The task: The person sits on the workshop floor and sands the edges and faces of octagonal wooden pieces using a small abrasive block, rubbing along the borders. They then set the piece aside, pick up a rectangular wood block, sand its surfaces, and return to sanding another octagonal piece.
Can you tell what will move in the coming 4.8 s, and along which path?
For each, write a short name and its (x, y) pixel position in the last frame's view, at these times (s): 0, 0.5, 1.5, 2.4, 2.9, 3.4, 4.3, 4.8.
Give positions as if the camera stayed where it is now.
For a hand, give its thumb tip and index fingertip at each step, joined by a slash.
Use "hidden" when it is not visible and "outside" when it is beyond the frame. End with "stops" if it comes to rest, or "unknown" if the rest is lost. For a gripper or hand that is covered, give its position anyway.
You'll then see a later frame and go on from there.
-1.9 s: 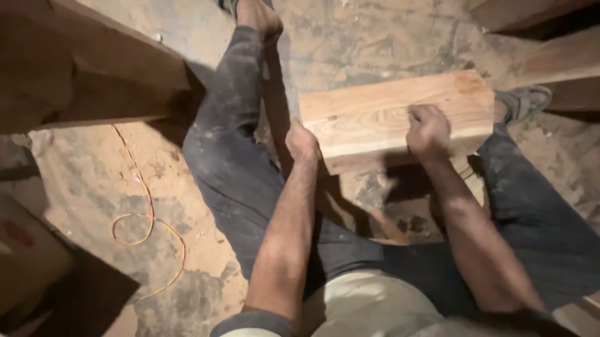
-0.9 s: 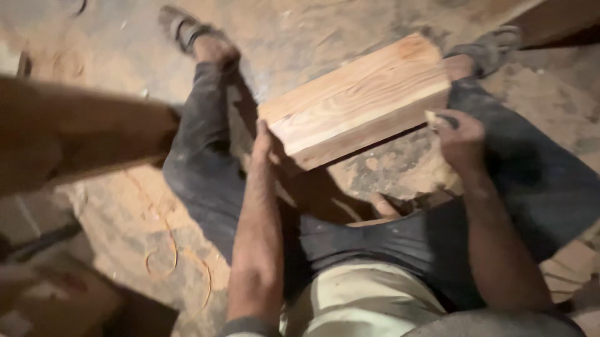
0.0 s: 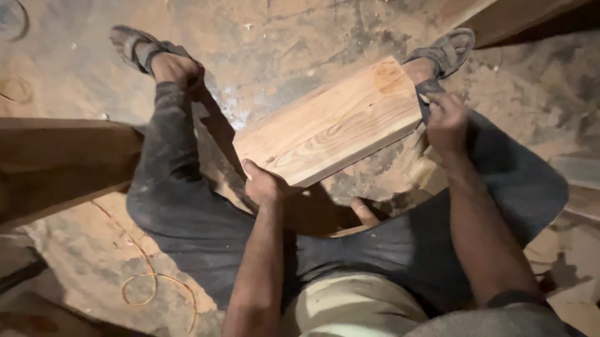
octagonal wooden column: (328, 122) (326, 124) (337, 130) (338, 131) (345, 126) (340, 129) (337, 139) (351, 141)
small dark scraper with filler: (428, 95) (418, 106) (408, 121) hidden hidden hidden (432, 114) (434, 88)
left hand: (245, 165)/(263, 172) (244, 166)/(262, 169) (258, 179)/(267, 184) (263, 174)/(272, 181) (260, 169)/(270, 175) (253, 169)/(267, 173) (259, 189)/(270, 191) (242, 140)/(262, 135)
right hand: (435, 104)/(431, 96) (421, 114)/(412, 106) (411, 122)/(409, 113) (408, 128)/(402, 122) (386, 123)/(385, 117) (369, 129)/(371, 121) (431, 105)/(431, 103) (433, 89)/(433, 93)

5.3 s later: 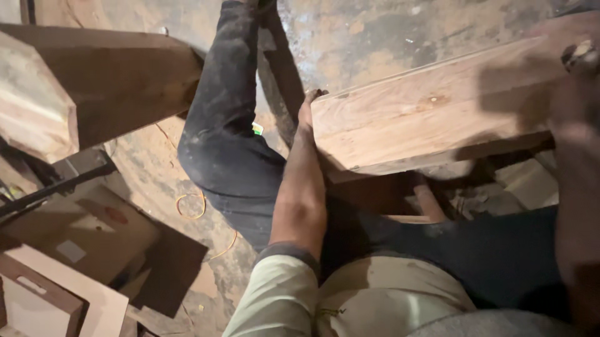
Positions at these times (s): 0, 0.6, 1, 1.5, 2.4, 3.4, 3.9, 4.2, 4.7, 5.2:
octagonal wooden column: (436, 108) (425, 60) (423, 59) (417, 63) (448, 45) (431, 65) (432, 61) (437, 60) (445, 77) (426, 80)
small dark scraper with filler: (579, 56) (573, 58) outside outside outside outside outside outside outside (594, 72)
small white glue bottle: hidden hidden hidden hidden hidden (327, 94) (319, 106) (317, 100) (331, 138) (323, 140)
left hand: (318, 78)/(331, 79) (274, 59)/(281, 36) (248, 73)/(271, 53) (281, 69)/(301, 76) (345, 63)/(339, 75) (331, 80)/(320, 88) (316, 87)/(314, 94) (318, 87)/(313, 90) (330, 127)/(325, 128) (320, 127)/(321, 129)
right hand: (598, 32)/(586, 27) outside outside outside/(595, 10) outside outside outside outside outside (595, 64)/outside

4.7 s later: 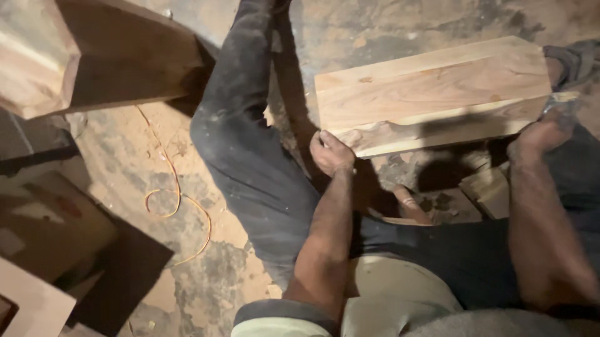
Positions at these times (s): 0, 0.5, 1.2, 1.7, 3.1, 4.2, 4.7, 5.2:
octagonal wooden column: (431, 96) (415, 98) (434, 73) (428, 38) (434, 81) (434, 88) (445, 100) (457, 90)
small dark scraper with filler: (562, 105) (545, 108) (582, 35) (511, 17) (595, 67) outside (577, 190) (490, 180)
small white glue bottle: (323, 142) (318, 143) (324, 84) hidden (377, 13) (384, 22) (384, 22) hidden
left hand: (323, 131)/(317, 133) (315, 129)/(313, 134) (321, 82)/(324, 92) (315, 89)/(320, 88) (382, 21)/(340, 15) (537, 97)/(559, 6) (476, 107)/(480, 79) outside
right hand: (562, 97)/(563, 89) (546, 101)/(554, 96) (567, 39)/(581, 30) (505, 39)/(516, 11) (592, 76)/(569, 64) outside (582, 203)/(579, 180) (489, 182)/(490, 171)

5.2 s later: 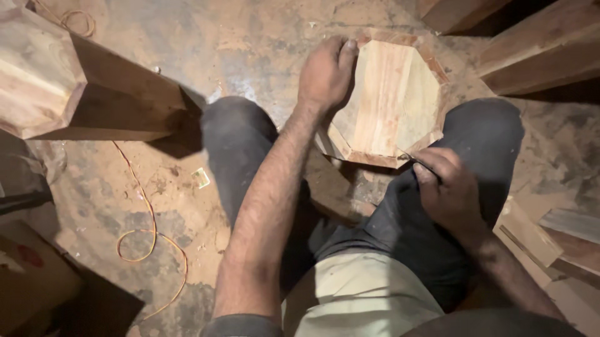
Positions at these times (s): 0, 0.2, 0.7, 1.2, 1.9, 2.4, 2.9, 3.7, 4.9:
small dark scraper with filler: (419, 163) (406, 155) (418, 167) (412, 158) (426, 165) (404, 167) (403, 167) (374, 171) (374, 157)
right hand: (419, 164)/(417, 155) (415, 172)/(409, 152) (427, 182)/(412, 158) (430, 182)/(410, 157) (429, 165)/(418, 157) (412, 169)/(400, 158) (414, 187)/(395, 162) (392, 187)/(376, 161) (384, 159)/(360, 153)

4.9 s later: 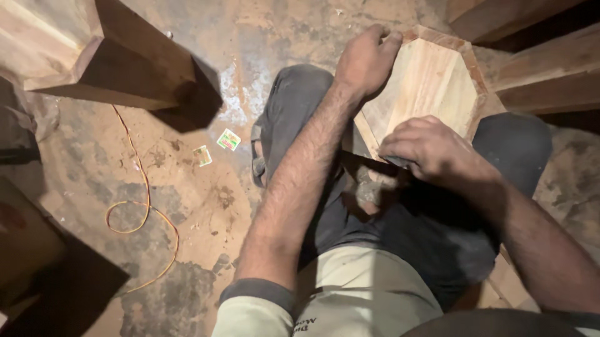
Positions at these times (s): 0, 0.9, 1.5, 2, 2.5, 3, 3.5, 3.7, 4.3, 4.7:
small dark scraper with filler: (396, 160) (393, 168) (395, 162) (413, 159) (414, 146) (400, 152) (401, 159) (404, 158) (460, 113) (487, 133)
left hand: (397, 34)/(386, 31) (349, 151)/(341, 133) (377, 189)/(364, 151) (379, 166)/(363, 147) (376, 159)/(355, 148) (374, 155)/(356, 150) (372, 152)/(357, 147) (373, 152)/(356, 148) (364, 150)/(354, 144) (340, 85)/(333, 71)
right hand: (405, 164)/(382, 154) (405, 170)/(386, 154) (418, 162)/(382, 153) (438, 163)/(399, 155) (420, 150)/(403, 137) (418, 161)/(386, 146) (410, 160)/(385, 153) (421, 162)/(389, 152) (450, 117)/(450, 107) (480, 132)/(481, 119)

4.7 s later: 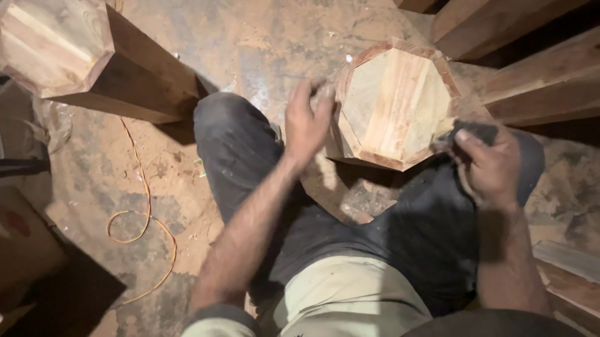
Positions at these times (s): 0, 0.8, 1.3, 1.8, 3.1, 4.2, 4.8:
small dark scraper with filler: (466, 135) (404, 176) (367, 168) (425, 205) (457, 133) (420, 163) (403, 167)
left hand: (326, 94)/(320, 82) (347, 65)/(356, 63) (352, 62)/(359, 61) (408, 57)/(402, 49) (356, 77)/(344, 64) (359, 80)/(348, 66) (362, 81)/(351, 67)
right hand: (460, 134)/(460, 122) (410, 179)/(394, 164) (377, 183)/(362, 154) (454, 242)/(446, 223) (459, 140)/(457, 129) (428, 164)/(412, 153) (421, 183)/(406, 157)

